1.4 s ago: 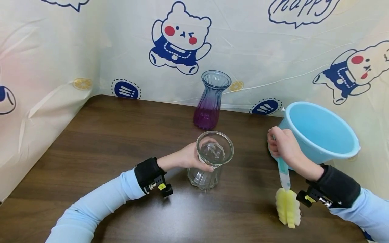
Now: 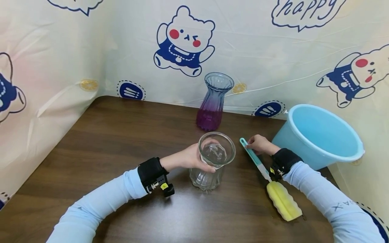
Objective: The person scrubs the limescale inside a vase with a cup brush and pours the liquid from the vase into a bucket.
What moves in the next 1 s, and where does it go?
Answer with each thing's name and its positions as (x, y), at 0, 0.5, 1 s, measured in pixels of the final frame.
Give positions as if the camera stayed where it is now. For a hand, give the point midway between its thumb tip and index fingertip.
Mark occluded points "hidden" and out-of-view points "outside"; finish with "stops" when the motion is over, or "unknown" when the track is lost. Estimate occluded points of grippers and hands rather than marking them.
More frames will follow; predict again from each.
right hand: (241, 146) (243, 147) (257, 135)

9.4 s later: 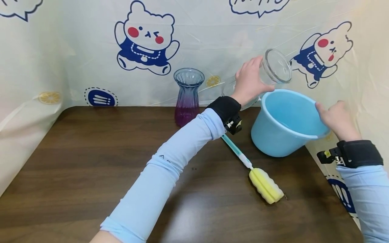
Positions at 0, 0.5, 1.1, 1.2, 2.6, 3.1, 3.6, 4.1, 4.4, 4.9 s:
clear glass vase: (258, 80) (256, 88) (252, 96) (249, 98) (167, 120) (138, 118) (108, 115) (84, 112) (80, 115) (65, 120)
left hand: (265, 72) (259, 73) (255, 82) (252, 84) (166, 108) (136, 104) (105, 100) (80, 98) (74, 100) (56, 104)
right hand: (324, 103) (290, 78) (244, 86) (240, 88) (160, 113) (131, 108) (102, 105) (84, 103) (81, 106) (75, 119)

